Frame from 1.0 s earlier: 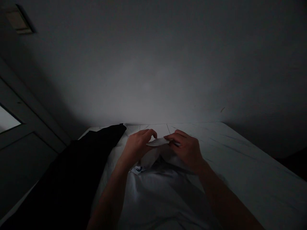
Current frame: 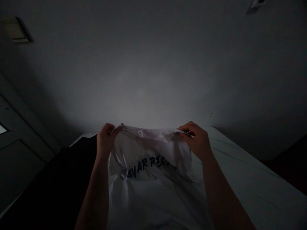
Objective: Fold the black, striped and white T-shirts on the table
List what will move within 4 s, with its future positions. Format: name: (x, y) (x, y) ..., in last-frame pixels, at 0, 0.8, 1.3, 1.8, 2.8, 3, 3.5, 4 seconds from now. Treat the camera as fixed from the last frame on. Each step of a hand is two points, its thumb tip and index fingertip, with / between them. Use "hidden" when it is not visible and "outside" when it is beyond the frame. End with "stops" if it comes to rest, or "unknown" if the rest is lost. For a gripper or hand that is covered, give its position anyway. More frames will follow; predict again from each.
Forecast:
white T-shirt with dark lettering: (153, 185) (146, 120) (155, 123) outside (159, 175) (159, 175) (163, 176) (163, 186)
left hand: (121, 127)/(115, 131) (102, 40)/(103, 49) (111, 107)/(103, 116) (107, 138)/(102, 143) (137, 133)/(135, 133) (137, 132)/(135, 132) (148, 140)/(148, 136) (151, 158)/(150, 148)
right hand: (178, 131)/(178, 132) (189, 51)/(196, 59) (223, 106)/(226, 112) (267, 119)/(268, 128) (174, 130)/(176, 131) (173, 130)/(176, 130) (166, 145)/(165, 139) (163, 155)/(162, 148)

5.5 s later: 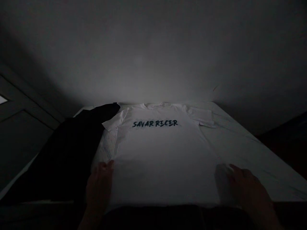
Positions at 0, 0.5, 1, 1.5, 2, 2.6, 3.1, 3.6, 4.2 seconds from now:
white T-shirt with dark lettering: (159, 147) (152, 150) (154, 146) (154, 145) (153, 145) (153, 143) (156, 140) (153, 140) (156, 141)
left hand: (111, 169)/(114, 160) (142, 129)/(141, 123) (111, 124)/(108, 121) (116, 123)/(114, 119) (109, 115)/(108, 114) (104, 111)/(104, 110) (129, 114)/(130, 111) unknown

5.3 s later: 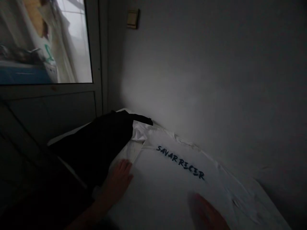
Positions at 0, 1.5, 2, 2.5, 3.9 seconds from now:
left hand: (129, 174)/(131, 166) (158, 185)/(163, 181) (162, 128)/(165, 129) (163, 129)/(166, 129) (169, 150)/(170, 139)

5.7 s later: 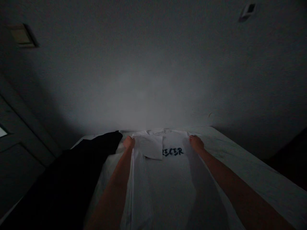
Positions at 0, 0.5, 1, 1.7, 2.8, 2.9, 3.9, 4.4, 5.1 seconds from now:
white T-shirt with dark lettering: (164, 176) (164, 168) (170, 175) (178, 190) (181, 193) (180, 191) (177, 181) (180, 174) (180, 180)
left hand: (133, 139)/(131, 139) (136, 133)/(135, 135) (143, 145)/(144, 140) (137, 217)/(140, 211) outside outside (144, 163)/(143, 157) (191, 149)/(192, 148) (191, 132)/(188, 132)
right hand: (190, 139)/(188, 138) (185, 130)/(183, 131) (147, 154)/(143, 149) outside/(139, 229) outside outside (179, 176)/(174, 173) (208, 145)/(213, 144) (201, 153)/(202, 147)

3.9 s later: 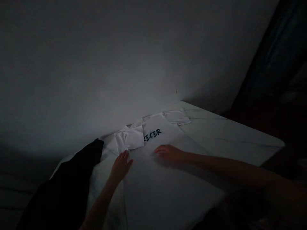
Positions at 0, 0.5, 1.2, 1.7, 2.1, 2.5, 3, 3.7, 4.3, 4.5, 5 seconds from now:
white T-shirt with dark lettering: (158, 161) (162, 153) (163, 158) (164, 161) (161, 165) (159, 162) (157, 164) (151, 156) (152, 157) (151, 158) (152, 160)
left hand: (130, 159)/(129, 154) (166, 129)/(167, 127) (164, 113)/(162, 114) (145, 117)/(145, 118) unknown
right hand: (159, 156)/(155, 156) (180, 119)/(184, 116) (175, 128)/(175, 123) (171, 134)/(168, 133) (165, 145)/(162, 144) (182, 154)/(179, 148) (182, 181)/(174, 170) (152, 118)/(147, 118) (150, 118)/(148, 117) (148, 123)/(146, 121) (145, 128)/(145, 123)

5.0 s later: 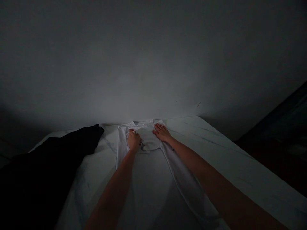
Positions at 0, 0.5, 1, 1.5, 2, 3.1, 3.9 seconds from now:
white T-shirt with dark lettering: (153, 171) (151, 172) (153, 174) (153, 175) (153, 172) (160, 192) (162, 193)
left hand: (136, 135)/(134, 130) (131, 135)/(131, 131) (132, 134)/(133, 131) (130, 134)/(134, 132) (148, 138)/(147, 132) outside/(208, 211) outside
right hand: (152, 131)/(154, 125) (153, 131)/(155, 125) (144, 151)/(144, 148) (146, 147)/(144, 146) (156, 130)/(157, 125) outside/(212, 216) outside

